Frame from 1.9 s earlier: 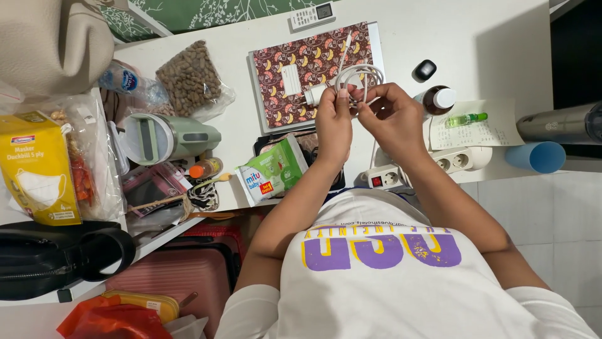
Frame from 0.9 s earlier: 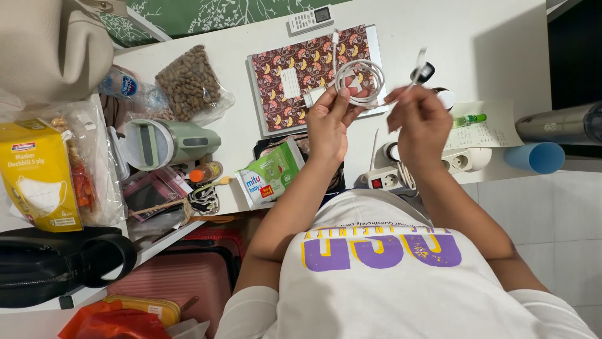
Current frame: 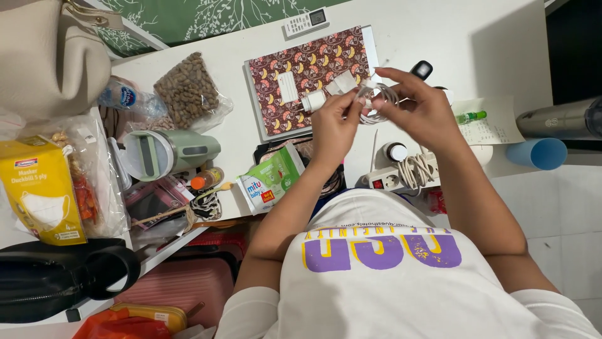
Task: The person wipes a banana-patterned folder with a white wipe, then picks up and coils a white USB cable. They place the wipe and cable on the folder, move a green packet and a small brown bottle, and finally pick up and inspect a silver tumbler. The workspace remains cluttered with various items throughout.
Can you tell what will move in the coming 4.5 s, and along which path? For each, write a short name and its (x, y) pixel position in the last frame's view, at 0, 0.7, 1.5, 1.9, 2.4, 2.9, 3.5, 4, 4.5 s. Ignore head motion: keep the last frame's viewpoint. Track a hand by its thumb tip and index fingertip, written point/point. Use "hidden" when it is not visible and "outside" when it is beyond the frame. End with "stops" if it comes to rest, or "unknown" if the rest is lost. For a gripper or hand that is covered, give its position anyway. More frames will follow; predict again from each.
white USB cable: (376, 102) (376, 106) (379, 115) (368, 109) (366, 109) (360, 111) (364, 115) stops
left hand: (362, 101)/(362, 92) (369, 108)/(370, 100) (369, 114)/(370, 102) (355, 113)/(354, 98) (340, 107)/(343, 99) (329, 96)/(331, 89) (356, 117)/(354, 110) (351, 119)/(343, 108) (354, 105)/(354, 106)
right hand: (381, 102)/(380, 77) (388, 82)/(423, 40) (385, 110)/(375, 91) (393, 101)/(402, 84) (374, 108)/(373, 104) (368, 109)/(369, 103) (374, 118)/(371, 105) (370, 118)/(366, 102) (368, 111)/(372, 101)

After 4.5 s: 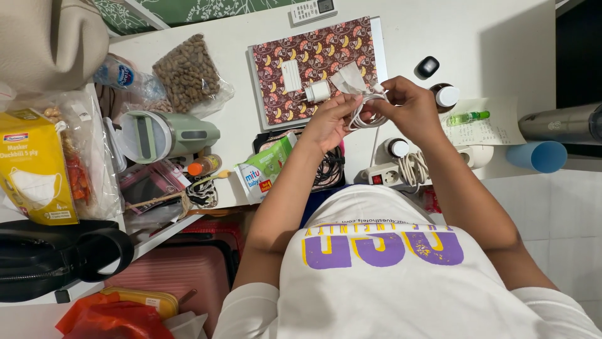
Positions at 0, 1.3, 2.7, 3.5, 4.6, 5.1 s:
white USB cable: (369, 109) (362, 118) (310, 139) (274, 177) (280, 169) (280, 169)
green baby wipes packet: (265, 169) (265, 169) (281, 161) (250, 210) (255, 184) (335, 138)
left hand: (361, 97)/(361, 98) (358, 117)/(335, 91) (286, 187)/(261, 145) (233, 196)/(236, 190) (243, 167)/(238, 167) (323, 120)/(315, 111)
right hand: (374, 104)/(379, 93) (374, 115)/(374, 101) (322, 133)/(318, 123) (277, 166)/(269, 161) (294, 143)/(290, 137) (354, 150)/(352, 120)

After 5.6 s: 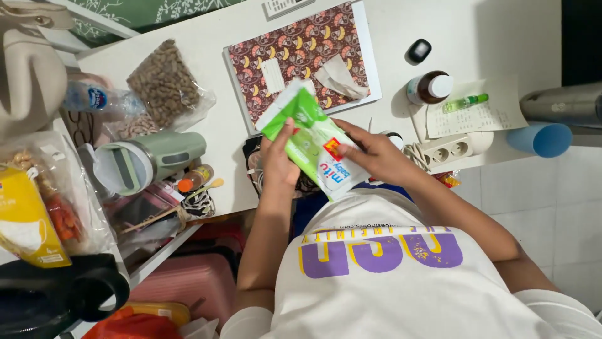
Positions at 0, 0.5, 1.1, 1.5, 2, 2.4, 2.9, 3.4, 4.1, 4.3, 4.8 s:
green baby wipes packet: (313, 141) (285, 132) (345, 74) (339, 67) (335, 62) stops
white wipe: (340, 78) (340, 78) (372, 101) (399, 120) (441, 126) (464, 153) (486, 98) (399, 119) (292, 145) (259, 180) (233, 208)
brown bottle with white cap: (429, 88) (429, 88) (429, 88) (429, 88) (429, 88) (427, 91) (434, 106) (388, 152) (291, 183) (265, 175) (262, 186)
left hand: (293, 120)/(288, 114) (252, 111)/(256, 102) (338, 43)/(323, 43) (333, 38)/(304, 33) (453, 101)/(448, 96) (441, 113)/(431, 69) (461, 123)/(452, 78) (403, 176)/(386, 131) (288, 212)/(245, 188) (261, 201)/(214, 190) (258, 213)/(221, 192)
right hand: (340, 145)/(334, 120) (412, 101)/(444, 69) (368, 109)/(360, 95) (423, 139)/(416, 124) (463, 119)/(446, 115) (492, 143)/(491, 150) (486, 117)/(494, 120) (383, 116)/(374, 131) (284, 134)/(293, 153) (259, 188)/(240, 190) (220, 230)/(244, 221)

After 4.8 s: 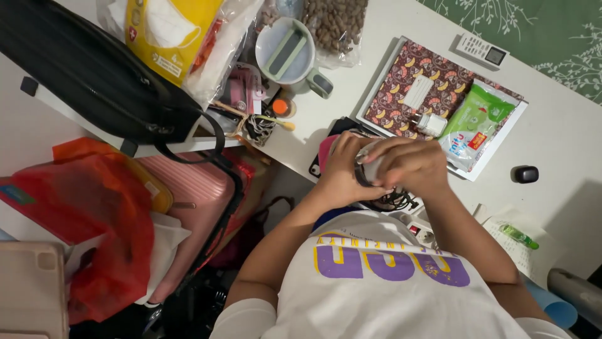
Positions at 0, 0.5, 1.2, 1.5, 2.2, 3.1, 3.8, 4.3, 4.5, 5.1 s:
brown bottle with white cap: (370, 166) (380, 108) (372, 87) (378, 67) (361, 46) (315, 26) (314, 26) (314, 32) (319, 31) (319, 31)
clear bag of brown nuts: (334, 26) (334, 26) (334, 26) (352, 2) outside stops
left hand: (387, 189)/(378, 147) (393, 123)/(367, 82) (386, 96)/(361, 60) (398, 76)/(366, 48) (381, 47)/(346, 38) (334, 22)/(298, 30) (326, 18)/(303, 25) (334, 30)/(298, 42) (333, 29)/(297, 46) (338, 34)/(308, 51)
right hand: (381, 179)/(391, 188) (390, 75)/(389, 62) (355, 51)/(346, 30) (380, 3)/outside outside outside (292, 6)/outside outside outside (288, 15)/outside

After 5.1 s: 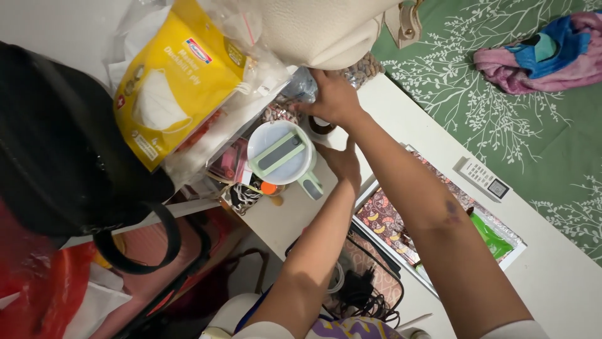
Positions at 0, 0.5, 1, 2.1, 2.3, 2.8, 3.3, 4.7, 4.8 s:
white wipe: hidden hidden hidden (466, 308) outside outside outside outside outside
plastic water bottle with blue label: (303, 87) (313, 78) (312, 77) (308, 83) stops
left hand: (341, 131)/(309, 135) (354, 142)/(316, 139) (348, 146)/(314, 134) (433, 280)/(447, 269) outside outside outside outside outside
right hand: (293, 105)/(308, 62) (306, 92)/(321, 59) (304, 92)/(321, 63) (465, 280)/(471, 264) outside outside outside outside outside

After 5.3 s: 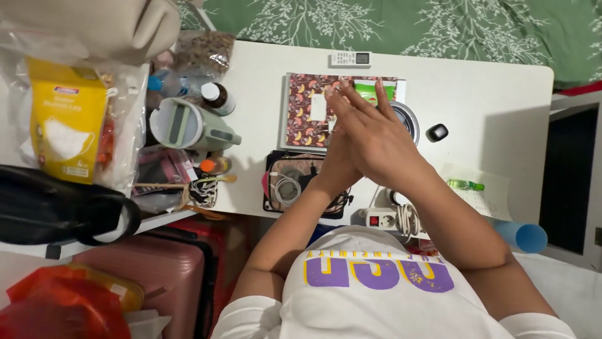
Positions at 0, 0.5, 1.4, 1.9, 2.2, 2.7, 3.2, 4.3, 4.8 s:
white wipe: (440, 130) (375, 112) (343, 151) (356, 165) (372, 159) (378, 152) (376, 127) (383, 182) (398, 169)
silver tumbler with lid: (400, 124) (348, 126) (338, 103) (340, 113) (350, 108) (339, 112) (350, 119) (354, 144) (360, 134)
left hand: (389, 156)/(364, 110) (358, 161)/(314, 112) (351, 141)/(295, 82) (342, 164)/(303, 74) (343, 148)/(333, 61) (307, 115)/(309, 71) (357, 134)/(339, 86) (331, 140)/(367, 90) (315, 149)/(351, 101)
right hand: (342, 123)/(329, 94) (397, 66)/(377, 30) (401, 119)/(366, 42) (379, 122)/(344, 114) (381, 112)/(358, 110) (390, 109)/(375, 110) (397, 127)/(403, 50) (400, 140)/(368, 127) (414, 125)/(386, 132)

